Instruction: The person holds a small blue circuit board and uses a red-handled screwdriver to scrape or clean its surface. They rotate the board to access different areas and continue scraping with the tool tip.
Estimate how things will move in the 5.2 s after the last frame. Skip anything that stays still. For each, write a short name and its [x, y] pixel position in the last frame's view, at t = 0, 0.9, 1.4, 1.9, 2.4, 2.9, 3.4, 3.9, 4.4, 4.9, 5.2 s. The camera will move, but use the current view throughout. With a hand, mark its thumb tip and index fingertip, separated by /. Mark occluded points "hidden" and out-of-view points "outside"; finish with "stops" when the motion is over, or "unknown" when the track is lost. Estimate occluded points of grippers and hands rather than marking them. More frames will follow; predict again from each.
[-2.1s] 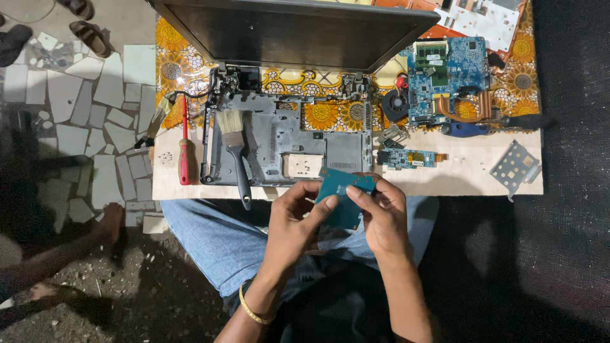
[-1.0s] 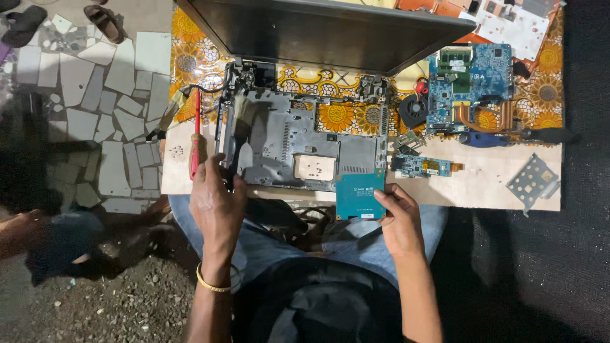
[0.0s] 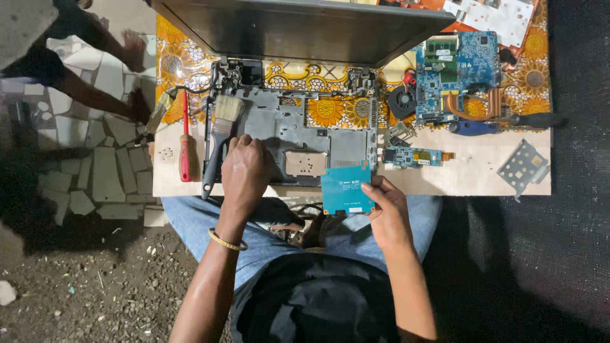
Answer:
small teal circuit board: [346, 190] [338, 194] [339, 196] [339, 199] [339, 202] [332, 197] [331, 198] [330, 197] [335, 198] stops
left hand: [265, 153]/[260, 157] [301, 179]/[303, 177] [315, 182]/[317, 179] [317, 181]/[318, 176] [319, 186]/[318, 180] [308, 173]/[308, 172] [306, 172]/[305, 162] [299, 170]/[295, 161] [288, 182]/[277, 172] [312, 180]/[321, 175] [311, 181]/[319, 176]
right hand: [363, 185]/[362, 185] [354, 189]/[354, 183] [357, 196]/[357, 187] [354, 198]/[355, 190] [357, 200]/[356, 191] [350, 196]/[349, 186] [352, 195]/[351, 184] [357, 198]/[351, 188] [357, 204]/[356, 189] [354, 210]/[354, 195] [354, 211]/[354, 196]

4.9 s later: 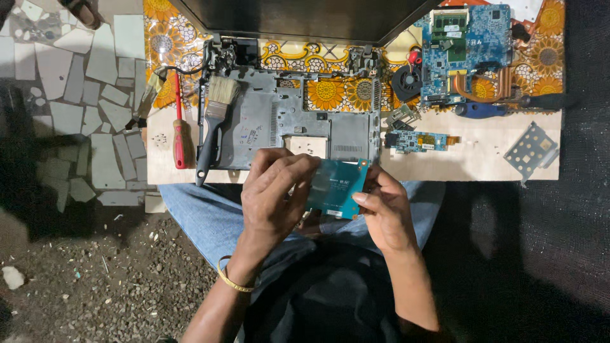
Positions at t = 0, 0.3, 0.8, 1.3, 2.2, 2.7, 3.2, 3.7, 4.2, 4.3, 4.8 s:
left hand: [310, 167]/[319, 162] [308, 168]/[317, 163] [309, 168]/[313, 160] [307, 167]/[312, 162] [305, 163]/[304, 165] stops
right hand: [354, 198]/[354, 182] [354, 199]/[354, 183] [355, 198]/[354, 182] [355, 199]/[354, 184] [348, 201]/[350, 190] [348, 200]/[348, 191] [346, 197]/[346, 188] [350, 204]/[347, 190] [346, 208]/[351, 198] [348, 207]/[353, 197] [349, 203]/[351, 195]

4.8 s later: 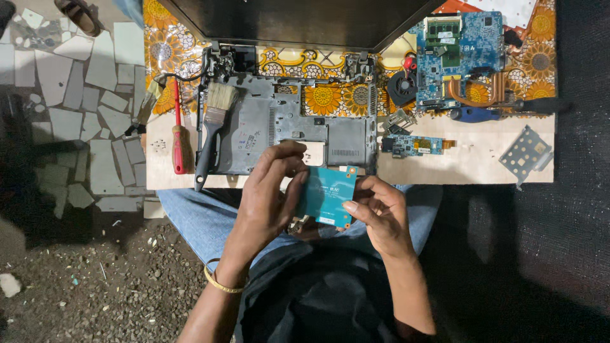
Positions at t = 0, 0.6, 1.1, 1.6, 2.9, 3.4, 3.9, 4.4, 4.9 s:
left hand: [304, 172]/[305, 169] [301, 172]/[298, 170] [299, 169]/[299, 168] [299, 164]/[299, 166] [301, 185]/[304, 173] [300, 178]/[302, 175] [300, 176]/[295, 173] [302, 172]/[297, 174] [303, 179]/[300, 177]

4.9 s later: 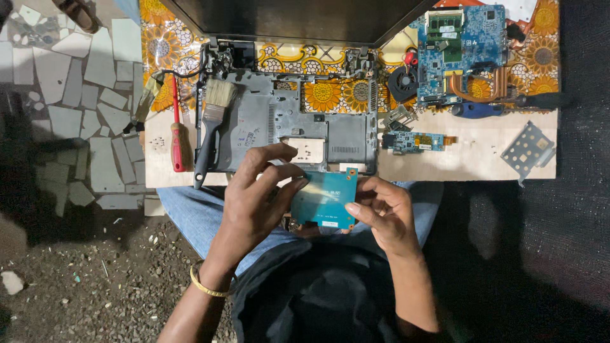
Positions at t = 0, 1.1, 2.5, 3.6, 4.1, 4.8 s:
small teal circuit board: [324, 198] [315, 188] [319, 184] [322, 174] [324, 179] [322, 184]
red-handled screwdriver: [177, 128] [177, 128] [177, 128] [115, 180] [253, 203] [281, 189]
left hand: [303, 176]/[300, 175] [297, 171]/[292, 162] [194, 153]/[190, 150] [37, 228]/[71, 212] [286, 185]/[281, 173] [303, 179]/[301, 170]
right hand: [344, 208]/[350, 199] [333, 189]/[333, 182] [339, 186]/[335, 179] [345, 177]/[339, 170] [348, 183]/[344, 174] [344, 189]/[340, 180]

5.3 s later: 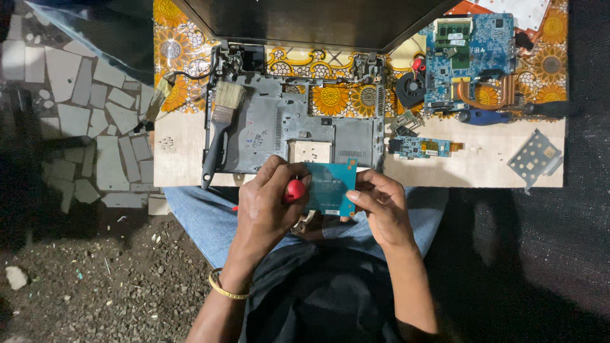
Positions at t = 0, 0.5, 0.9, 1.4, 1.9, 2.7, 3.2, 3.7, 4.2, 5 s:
red-handled screwdriver: [292, 192] [281, 196] [295, 200] [293, 200] [296, 200] [296, 197] [280, 189] stops
left hand: [307, 181]/[305, 177] [310, 191]/[304, 189] [309, 195]/[306, 187] [309, 192]/[308, 187] [309, 192]/[311, 184] [308, 189]/[307, 183] [304, 187]/[298, 178] [303, 186]/[292, 173] [304, 187]/[293, 171] [302, 182]/[292, 167]

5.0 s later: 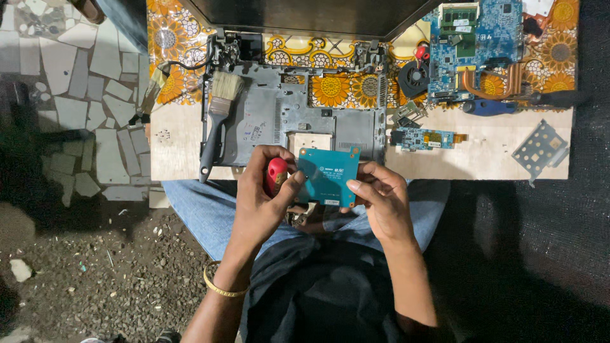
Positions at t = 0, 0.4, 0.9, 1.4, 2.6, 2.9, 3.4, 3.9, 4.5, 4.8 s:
small teal circuit board: [327, 177] [331, 169] [334, 164] [331, 171] [327, 173] [332, 174] [335, 171] [337, 171] [339, 173] [346, 169]
red-handled screwdriver: [276, 179] [266, 182] [293, 189] [291, 185] [279, 186] [287, 189] [291, 189] [292, 189] [290, 183] [295, 181]
left hand: [302, 175]/[291, 160] [289, 169]/[282, 158] [312, 183]/[310, 177] [311, 176]/[308, 174] [316, 177]/[305, 170] [316, 177]/[307, 174] [320, 176]/[313, 172] [317, 174]/[310, 169] [314, 173]/[302, 164] [314, 174]/[308, 173]
right hand: [349, 183]/[347, 175] [354, 175]/[354, 169] [354, 172]/[354, 166] [351, 181]/[352, 173] [348, 180]/[349, 174] [341, 175]/[346, 164] [340, 173]/[350, 161] [344, 171]/[353, 160] [347, 173]/[357, 161] [353, 171]/[365, 160]

